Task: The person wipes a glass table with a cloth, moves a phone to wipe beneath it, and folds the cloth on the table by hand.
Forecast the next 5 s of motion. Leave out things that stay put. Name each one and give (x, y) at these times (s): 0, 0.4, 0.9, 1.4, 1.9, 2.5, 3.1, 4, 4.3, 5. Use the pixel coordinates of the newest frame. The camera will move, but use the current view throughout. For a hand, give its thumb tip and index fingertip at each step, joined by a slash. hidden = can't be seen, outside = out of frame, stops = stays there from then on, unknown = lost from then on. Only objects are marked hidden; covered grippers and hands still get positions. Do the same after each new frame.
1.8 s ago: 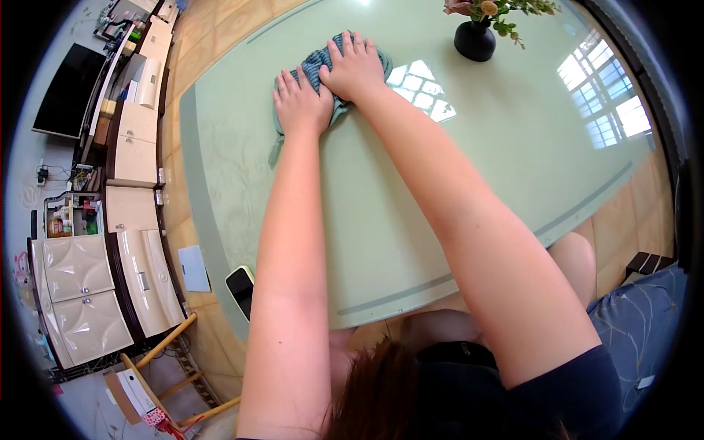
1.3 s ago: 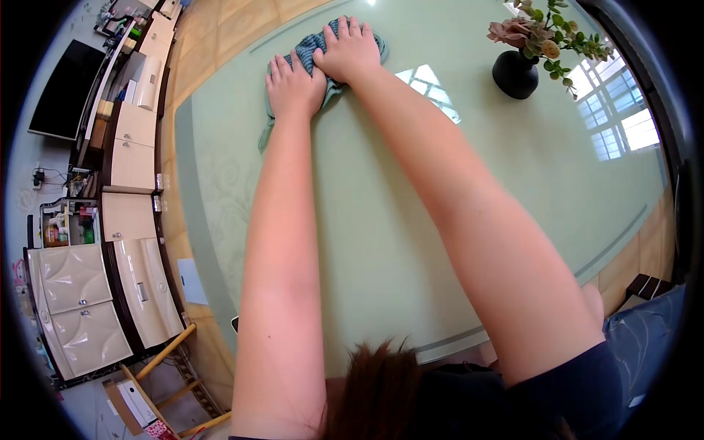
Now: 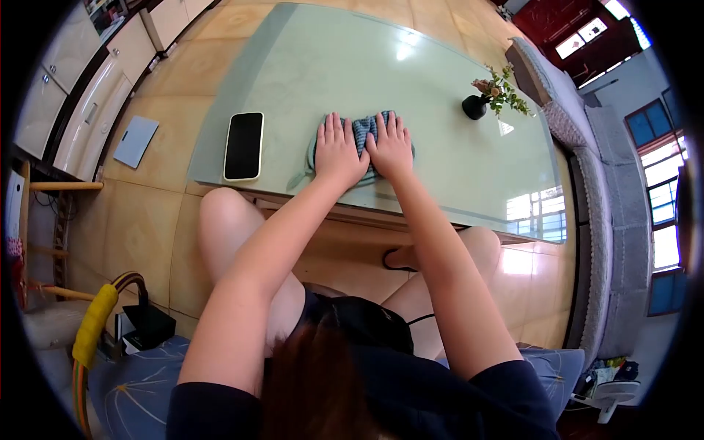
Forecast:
blue striped cloth: (362, 143) (354, 165) (341, 163) (251, 153) (235, 162) (242, 155) (403, 161) (313, 163) (379, 165) (366, 165)
black phone in pale case: (244, 145) (244, 145) (246, 142) (196, 135) (202, 132) (209, 126) (241, 133) stops
left hand: (363, 146)/(343, 118) (336, 150)/(320, 123) (268, 152)/(227, 127) (212, 134)/(182, 135) (217, 132)/(190, 131) (224, 126)/(193, 119) (254, 137)/(225, 125) (260, 138)/(231, 122) (262, 139)/(232, 123) (281, 126)/(271, 108)
right hand: (368, 136)/(382, 114) (363, 152)/(378, 126) (323, 154)/(351, 121) (229, 153)/(239, 116) (208, 190)/(212, 148) (219, 155)/(233, 117) (393, 146)/(414, 125) (295, 155)/(315, 122) (368, 152)/(391, 128) (352, 149)/(379, 126)

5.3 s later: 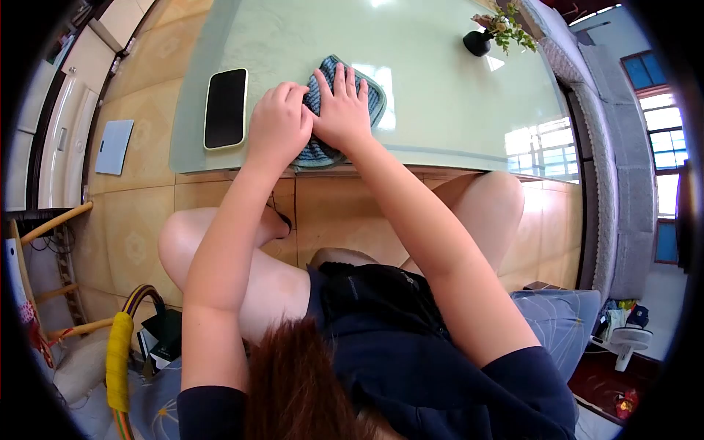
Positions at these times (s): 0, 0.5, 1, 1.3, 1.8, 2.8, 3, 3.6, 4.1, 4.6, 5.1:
blue striped cloth: (336, 113) (343, 108) (368, 141) (369, 120) (375, 101) (371, 102) (371, 101) (411, 111) (495, 147) (506, 166) (472, 162)
left hand: (302, 105)/(304, 91) (323, 112)/(301, 80) (356, 167)/(320, 128) (361, 135)/(327, 99) (376, 137)/(375, 104) (383, 134)/(367, 93) (373, 125)/(353, 89) (409, 135)/(398, 97) (493, 171)/(494, 135) (501, 186)/(507, 159) (464, 179)/(467, 152)
right hand: (301, 105)/(323, 69) (356, 88)/(378, 62) (388, 149)/(413, 116) (378, 113)/(408, 83) (378, 84)/(400, 60) (354, 65)/(370, 42) (356, 66)/(371, 43) (406, 82)/(419, 63) (499, 125)/(511, 114) (511, 154)/(527, 151) (470, 148)/(490, 137)

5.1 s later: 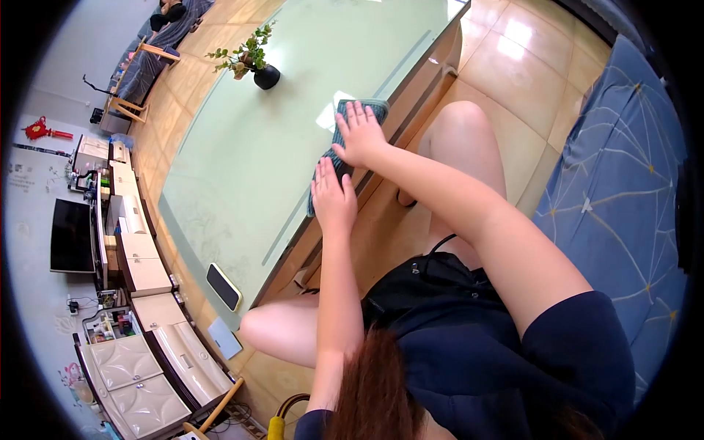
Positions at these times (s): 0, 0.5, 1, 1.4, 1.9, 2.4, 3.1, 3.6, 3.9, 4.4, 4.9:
blue striped cloth: (344, 152) (331, 155) (363, 89) (412, 40) (430, 20) (420, 41) (394, 75) (372, 110) (356, 132) (328, 170) (302, 205)
left hand: (345, 176)/(327, 159) (339, 178)/(309, 161) (371, 101)/(342, 83) (423, 47)/(397, 31) (437, 21)/(415, 6) unknown
right hand: (335, 145)/(340, 112) (313, 149)/(311, 119) (349, 72)/(351, 52) (402, 23)/(408, 8) (420, 1)/outside (412, 15)/(424, 2) unknown

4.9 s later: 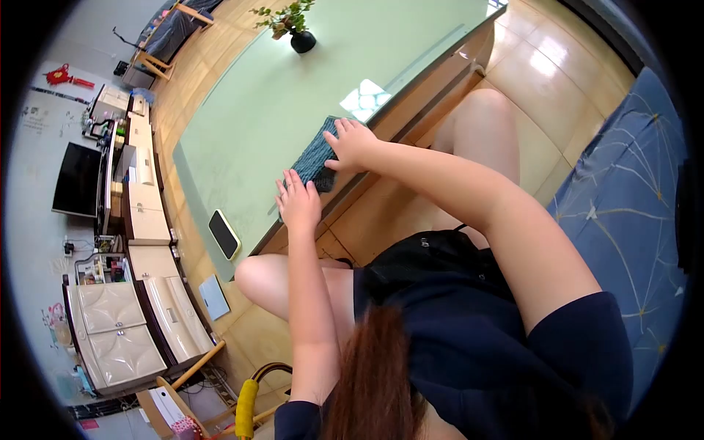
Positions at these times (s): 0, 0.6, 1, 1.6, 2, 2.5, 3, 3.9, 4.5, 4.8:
blue striped cloth: (318, 161) (291, 146) (271, 125) (261, 117) (267, 124) (289, 152) (304, 167) (312, 173) stops
left hand: (309, 181)/(290, 171) (286, 151)/(264, 147) (266, 129)/(253, 123) (256, 118)/(246, 112) (263, 126)/(251, 120) (289, 155)/(271, 147) (312, 178)/(285, 166) unknown
right hand: (327, 166)/(329, 132) (284, 139)/(292, 110) (266, 120)/(272, 95) (258, 110)/(262, 89) (264, 117)/(268, 95) unknown

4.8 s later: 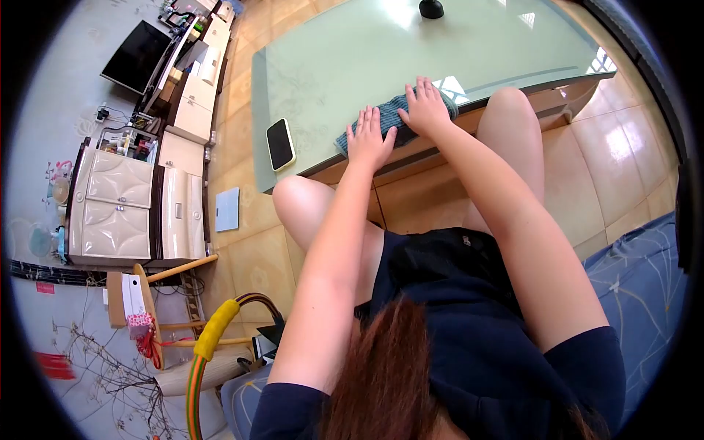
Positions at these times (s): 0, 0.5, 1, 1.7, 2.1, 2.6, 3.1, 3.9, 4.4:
blue striped cloth: (394, 121) (386, 101) (382, 90) (391, 115) (394, 123) (393, 125) (390, 114) (381, 94) (385, 101)
left hand: (393, 129)/(373, 108) (381, 101)/(368, 82) (374, 90)/(360, 71) (386, 125)/(366, 102) (390, 140)/(370, 114) (388, 139)/(369, 114) (383, 117)/(364, 97) (378, 91)/(359, 73) (382, 102)/(363, 82)
right hand: (400, 111)/(410, 83) (391, 84)/(398, 63) (387, 74)/(392, 53) (401, 107)/(409, 82) (404, 120)/(413, 92) (400, 121)/(412, 92) (391, 101)/(404, 75) (380, 78)/(391, 56) unknown

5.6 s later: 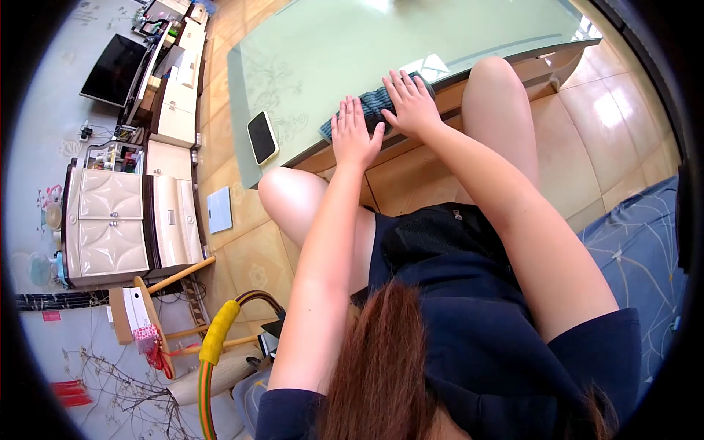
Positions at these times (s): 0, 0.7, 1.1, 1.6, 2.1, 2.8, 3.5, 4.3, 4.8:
blue striped cloth: (375, 108) (375, 108) (376, 104) (369, 93) (363, 88) (363, 83) (368, 91) (373, 101) (374, 114)
left hand: (380, 124)/(354, 98) (380, 124)/(355, 98) (376, 111)/(353, 88) (366, 91)/(349, 72) (358, 79)/(345, 62) (356, 77)/(343, 61) (363, 90)/(347, 72) (375, 110)/(352, 87) (382, 135)/(357, 104)

